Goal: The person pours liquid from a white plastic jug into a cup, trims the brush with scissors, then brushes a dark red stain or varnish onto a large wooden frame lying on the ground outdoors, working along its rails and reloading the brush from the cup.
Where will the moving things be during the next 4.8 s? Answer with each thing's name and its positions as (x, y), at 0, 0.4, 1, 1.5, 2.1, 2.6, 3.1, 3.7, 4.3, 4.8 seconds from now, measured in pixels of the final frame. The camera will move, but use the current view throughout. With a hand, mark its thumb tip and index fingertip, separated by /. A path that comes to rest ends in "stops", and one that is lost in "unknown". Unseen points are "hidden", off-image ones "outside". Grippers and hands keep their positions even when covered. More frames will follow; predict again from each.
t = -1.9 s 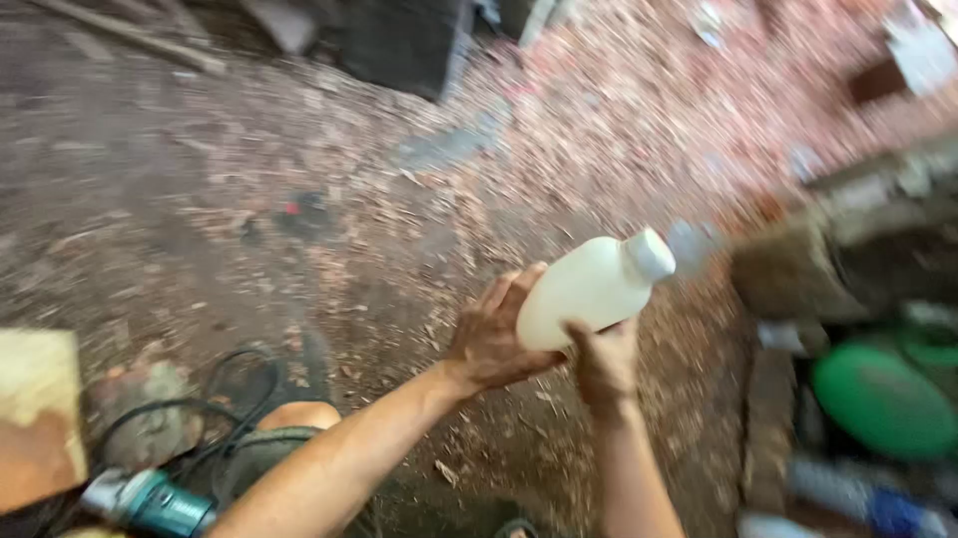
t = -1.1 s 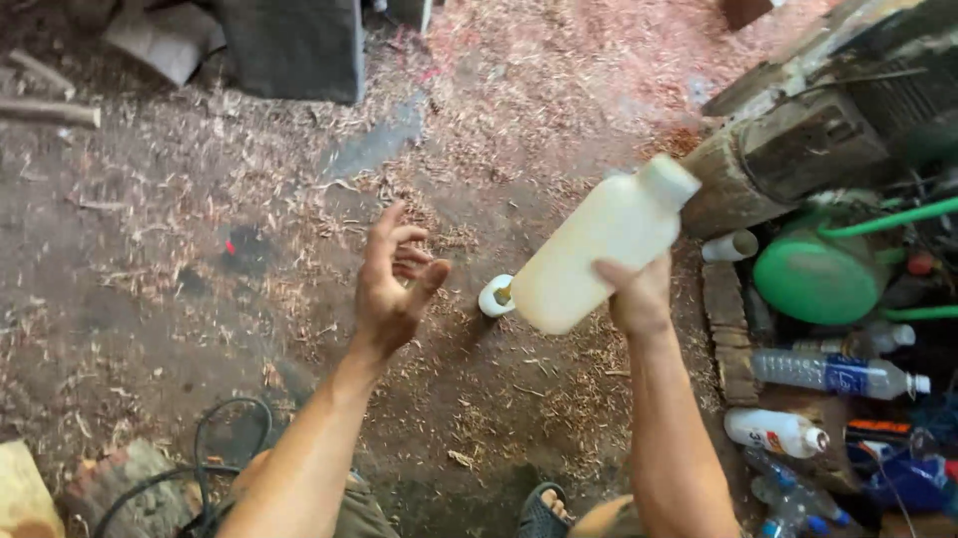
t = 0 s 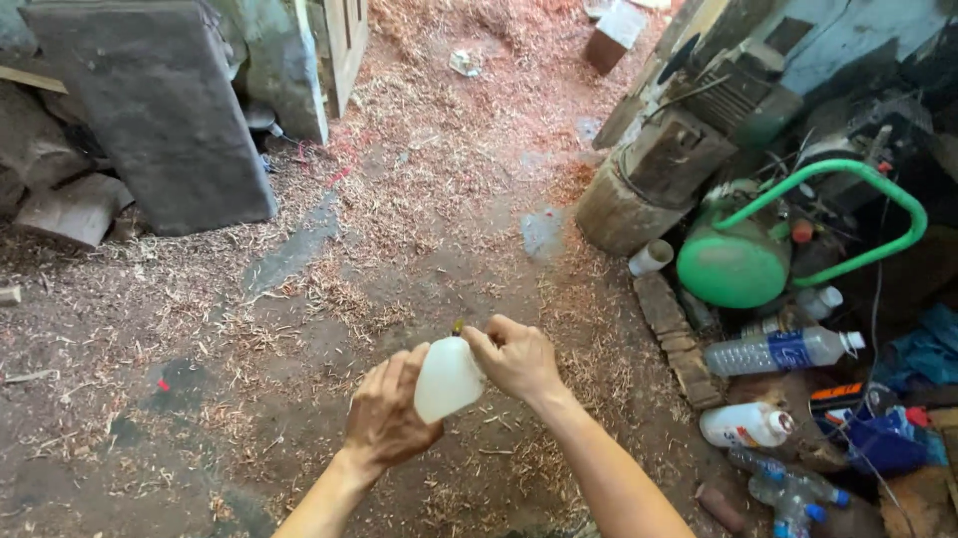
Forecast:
white plastic bottle: (448, 380) (447, 405) (426, 395) (416, 395) (414, 391) (388, 396) (393, 385) stops
left hand: (435, 400)/(419, 342) (444, 438)/(433, 356) (409, 448)/(426, 359) (400, 437)/(414, 357) (397, 443)/(415, 356) (383, 436)/(395, 360) (387, 421)/(380, 361) (399, 414)/(393, 353) stops
right hand: (468, 330)/(485, 342) (472, 357)/(474, 360) (456, 379)/(468, 354) (450, 382)/(456, 349) (461, 384)/(446, 341) (475, 355)/(452, 357) (446, 356)/(463, 326) (445, 348)/(446, 339) (445, 339)/(447, 329) (448, 338)/(448, 330)

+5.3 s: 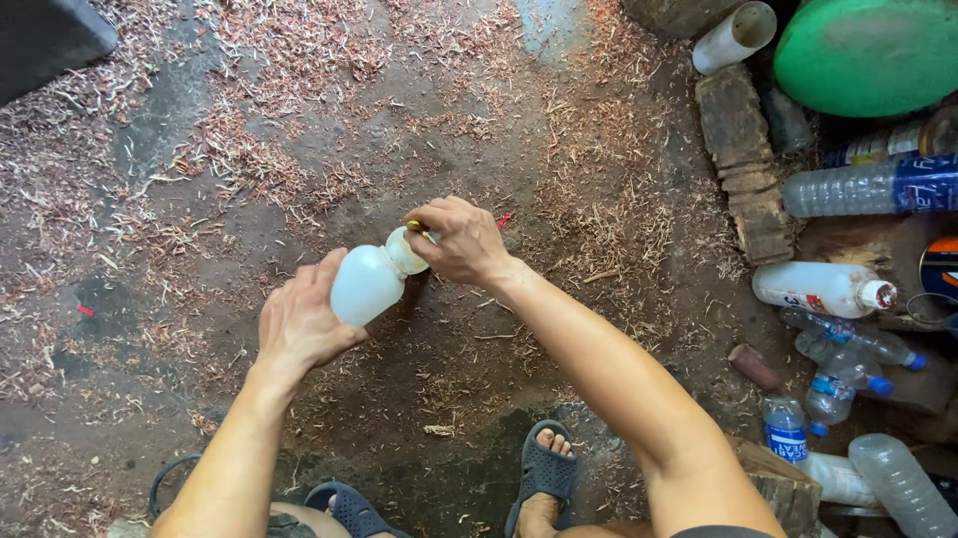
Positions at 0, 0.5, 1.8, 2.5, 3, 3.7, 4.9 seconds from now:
white plastic bottle: (364, 285) (322, 288) (318, 436) (351, 492) outside (383, 435) (497, 413)
white bottle cap: hidden hidden (384, 403) (423, 507) (414, 533) (447, 426) (547, 411)
left hand: (361, 338)/(338, 252) (338, 327)/(285, 254) (300, 509)/(311, 360) outside/(371, 417) outside/(405, 484) (374, 458)/(345, 374) (471, 444)/(499, 358)
right hand: (408, 233)/(411, 221) (419, 236)/(422, 229) (381, 443)/(365, 375) (466, 523)/(399, 503) outside (459, 453)/(431, 392) (540, 440)/(543, 395)

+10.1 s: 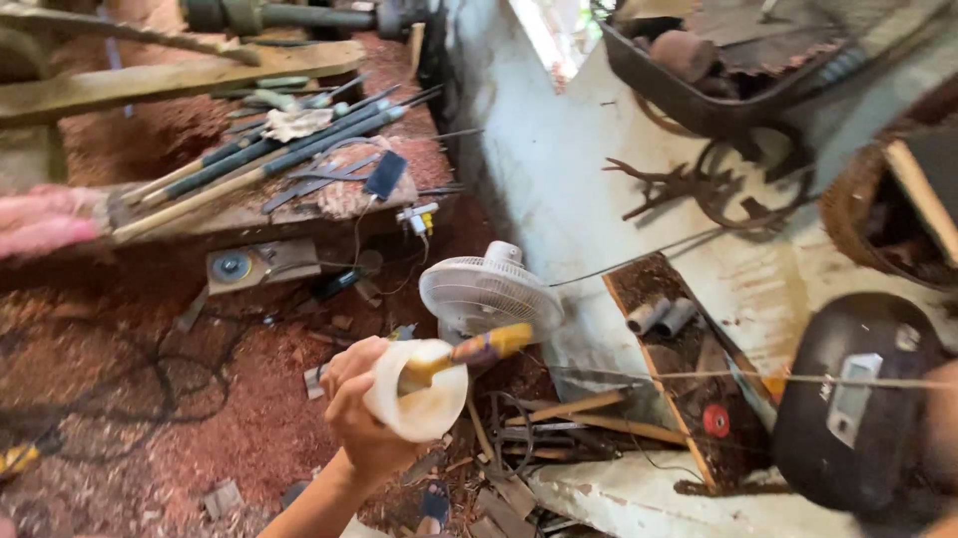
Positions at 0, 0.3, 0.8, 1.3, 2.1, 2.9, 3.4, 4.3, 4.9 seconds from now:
white plastic cup: (415, 389) (440, 381) (493, 428) (514, 461) (515, 476) (527, 504) outside outside outside
yellow-handled paintbrush: (467, 353) (412, 420) (521, 527) outside outside outside outside outside outside
red-handled scissors: hidden (657, 471) (565, 484) (579, 498) (585, 509) (597, 535) outside outside outside
left hand: (452, 393)/(375, 370) (488, 396)/(403, 345) (522, 452)/(462, 405) (537, 497)/(495, 436) (533, 507)/(499, 443) (527, 535)/(517, 469) outside/(598, 537) outside outside
right hand: (724, 510)/(773, 470) (630, 462)/(678, 429) (553, 529)/(611, 447) outside/(624, 463) outside/(618, 479) outside/(626, 494) outside outside outside

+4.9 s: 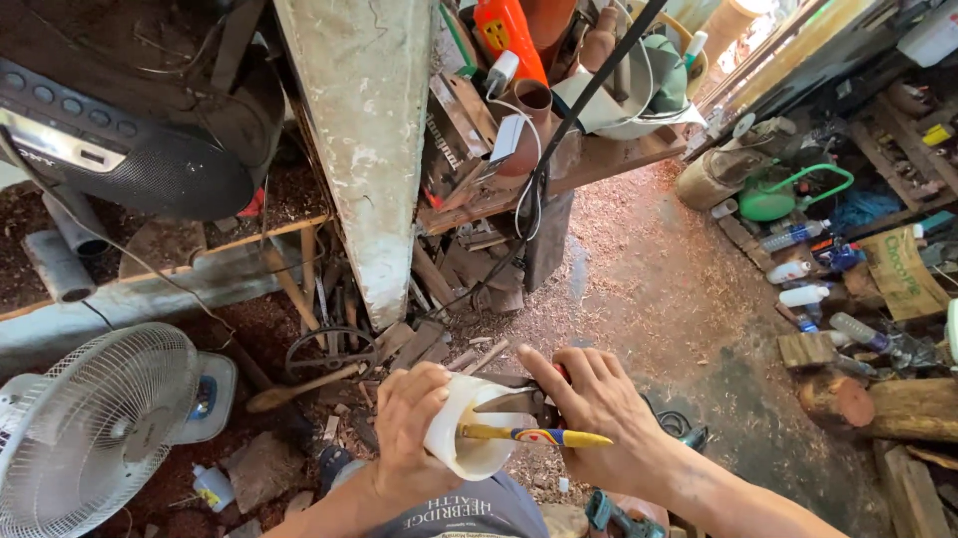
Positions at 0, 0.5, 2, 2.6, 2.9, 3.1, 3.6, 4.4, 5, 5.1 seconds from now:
white plastic cup: (472, 426) (494, 416) (507, 418) (502, 399) (511, 373) (518, 388) (514, 406) (521, 407) (551, 403) (554, 405)
yellow-handled paintbrush: (533, 435) (550, 404) (564, 416) (561, 405) (563, 379) (575, 403) (563, 435) (564, 447) (562, 455) (565, 456)
red-handled scissors: (536, 400) (566, 365) (587, 368) (588, 363) (591, 348) (591, 359) (606, 376) (606, 383) (620, 385) (621, 388)
left hand: (491, 440)/(443, 392) (509, 437)/(467, 379) (507, 458)/(509, 369) (499, 465)/(518, 357) (519, 405)/(491, 327) (519, 416)/(510, 339) (502, 451)/(520, 357) (504, 460)/(536, 369) (549, 441)/(551, 359) (548, 444)/(554, 361)
right hand: (546, 433)/(528, 348) (582, 385)/(580, 310) (597, 402)/(587, 341) (597, 403)/(591, 350) (607, 381)/(604, 330) (607, 387)/(602, 320) (617, 406)/(613, 353) (613, 412)/(615, 371) (643, 413)/(638, 348) (640, 416)/(641, 357)

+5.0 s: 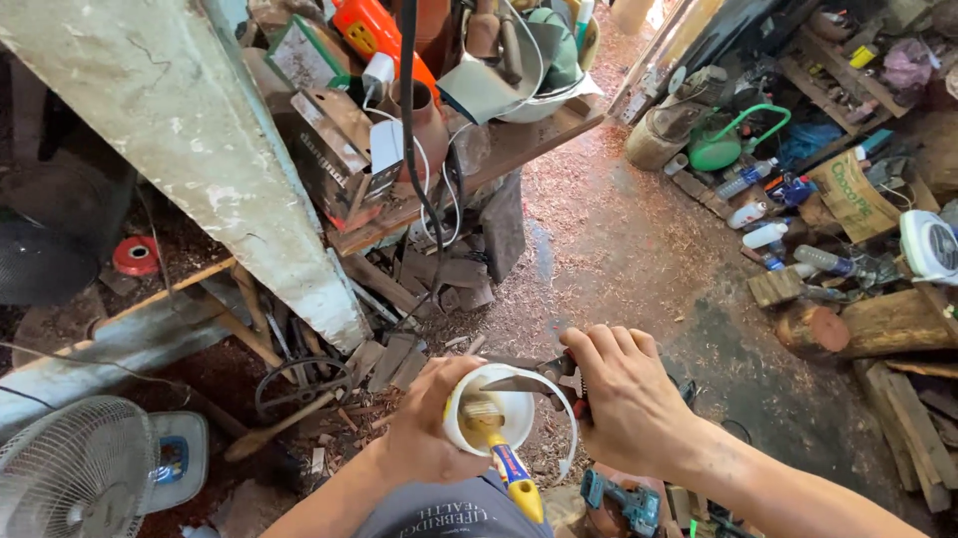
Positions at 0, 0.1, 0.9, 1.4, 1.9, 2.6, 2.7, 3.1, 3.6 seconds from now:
white plastic cup: (488, 409) (491, 412) (498, 420) (494, 440) (485, 434) (506, 409) (503, 409) (510, 425) (512, 441)
yellow-handled paintbrush: (506, 462) (508, 463) (515, 473) (487, 485) (472, 464) (472, 401) (470, 397) (474, 415) (482, 422)
red-handled scissors: (554, 377) (557, 380) (552, 382) (561, 388) (555, 394) (565, 378) (564, 378) (563, 387) (566, 402)
left hand: (495, 448)/(478, 365) (494, 451)/(481, 368) (492, 460)/(497, 378) (475, 483)/(502, 380) (462, 489)/(513, 382) (496, 456)/(508, 371) (496, 459)/(512, 380) (492, 476)/(517, 387) (489, 491)/(531, 397)
right hand: (583, 400)/(565, 336) (582, 404)/(570, 344) (575, 420)/(563, 335) (586, 407)/(569, 352) (571, 421)/(566, 365) (594, 408)/(580, 343) (594, 411)/(584, 357) (596, 425)/(581, 348) (612, 426)/(591, 375)

